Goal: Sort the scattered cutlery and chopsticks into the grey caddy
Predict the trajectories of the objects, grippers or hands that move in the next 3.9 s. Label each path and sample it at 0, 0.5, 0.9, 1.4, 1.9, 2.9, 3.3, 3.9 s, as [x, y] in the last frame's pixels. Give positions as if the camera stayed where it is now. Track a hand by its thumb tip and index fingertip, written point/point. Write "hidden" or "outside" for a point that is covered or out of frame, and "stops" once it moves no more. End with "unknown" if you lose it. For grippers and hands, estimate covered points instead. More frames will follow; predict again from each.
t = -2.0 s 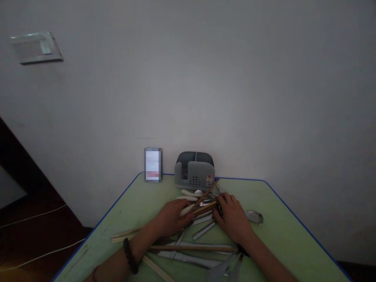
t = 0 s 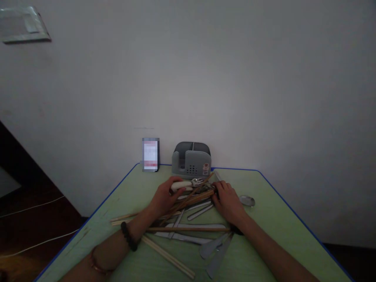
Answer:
white-handled fork: [187, 184] [188, 186] [190, 189] [192, 194] [188, 192] [188, 188] [188, 196] [193, 201]
brown wooden chopstick: hidden hidden hidden hidden hidden [211, 177] [227, 170] [225, 178]
left hand: [183, 187]/[182, 182] [183, 188]/[181, 181] [184, 190]/[185, 186] [194, 223]/[196, 191] [182, 201]/[188, 189] [189, 191]/[193, 186] [185, 198]/[191, 192] [189, 212]/[193, 191]
right hand: [215, 193]/[212, 186] [215, 193]/[212, 186] [215, 194]/[214, 189] [213, 231]/[213, 198] [235, 219]/[225, 201] [214, 175]/[213, 184] [248, 151]/[245, 161] [236, 164]/[237, 168]

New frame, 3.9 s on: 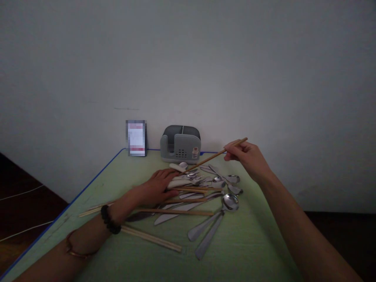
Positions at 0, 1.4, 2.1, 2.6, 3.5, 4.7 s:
brown wooden chopstick: [213, 157] [210, 175] [214, 181] [214, 181] [214, 173] [226, 96]
long wooden chopstick: [172, 211] [172, 211] [172, 211] [175, 224] [171, 222] [171, 222]
steel table knife: [182, 210] [182, 210] [182, 210] [184, 219] [189, 217] [189, 217]
large steel spoon: [212, 219] [212, 219] [212, 219] [213, 222] [215, 216] [224, 209]
left hand: [177, 192]/[182, 174] [162, 175]/[172, 165] [170, 186]/[178, 172] [183, 212]/[188, 181] [177, 184]/[178, 172] [170, 145]/[169, 134]
right hand: [224, 145]/[226, 149] [204, 192]/[202, 174] [207, 186]/[204, 172] [206, 194]/[206, 169] [221, 181]/[210, 177] [216, 110]/[215, 117]

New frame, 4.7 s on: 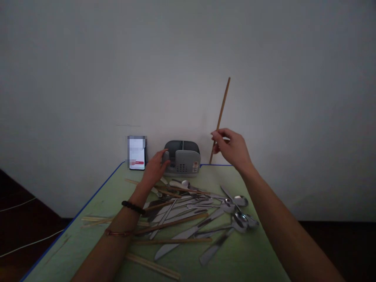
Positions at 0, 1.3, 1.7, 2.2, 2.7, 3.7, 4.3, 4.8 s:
brown wooden chopstick: [220, 120] [189, 135] [190, 135] [194, 133] [194, 133] [190, 132] [186, 133] [187, 133]
left hand: [168, 160]/[168, 149] [179, 150]/[179, 150] [180, 148]/[179, 150] [180, 145]/[181, 146] [182, 147]/[184, 146] [180, 147]/[182, 147] stops
right hand: [211, 133]/[211, 137] [187, 146]/[186, 148] [187, 146]/[186, 147] [190, 144]/[190, 146] [190, 144]/[189, 147] [187, 144]/[186, 143] [189, 143]/[187, 143] [191, 143]/[189, 143]

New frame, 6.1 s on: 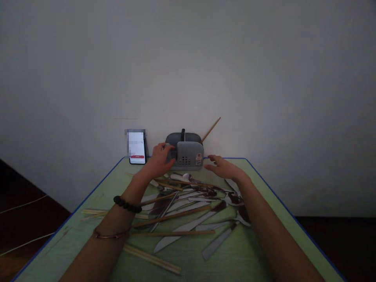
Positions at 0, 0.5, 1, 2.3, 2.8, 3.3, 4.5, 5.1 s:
brown wooden chopstick: [197, 183] [197, 183] [197, 183] [200, 166] [200, 159] [216, 160] [211, 150] [208, 145]
left hand: [173, 159]/[174, 148] [171, 168]/[173, 158] unknown
right hand: [204, 165]/[207, 156] [201, 178]/[199, 171] [209, 183]/[203, 183] [211, 169]/[212, 174] [215, 166]/[221, 172] [197, 161]/[196, 162] [202, 149]/[197, 145] [204, 146]/[199, 144]

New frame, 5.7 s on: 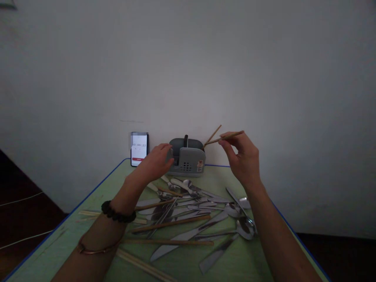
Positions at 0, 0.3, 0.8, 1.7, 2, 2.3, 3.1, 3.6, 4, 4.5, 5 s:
brown wooden chopstick: [223, 139] [228, 137] [216, 135] [212, 137] stops
left hand: [173, 158]/[173, 147] [173, 161]/[174, 151] [174, 164]/[175, 152] [174, 167]/[175, 153] [174, 171]/[175, 158] [174, 174]/[175, 161] [171, 174]/[173, 164] stops
right hand: [222, 140]/[220, 137] [225, 138]/[225, 135] [210, 139]/[209, 140] [201, 197]/[197, 183] [200, 212]/[192, 189] [198, 210]/[195, 191] [207, 195]/[206, 194] [205, 197]/[203, 192] [208, 202]/[204, 194] [206, 200]/[204, 194] [201, 217]/[197, 206]

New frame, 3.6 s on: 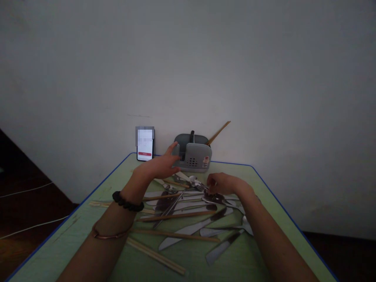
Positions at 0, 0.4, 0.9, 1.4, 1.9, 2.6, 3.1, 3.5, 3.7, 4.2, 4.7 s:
right hand: [211, 193]/[209, 187] [214, 198]/[210, 189] [212, 195]/[210, 190] [207, 211]/[203, 201] [206, 206]/[203, 202] [200, 200]/[200, 197] [203, 203]/[199, 194] [200, 199]/[199, 194] [192, 196]/[194, 193] [204, 175]/[205, 178] [207, 183]/[205, 184]

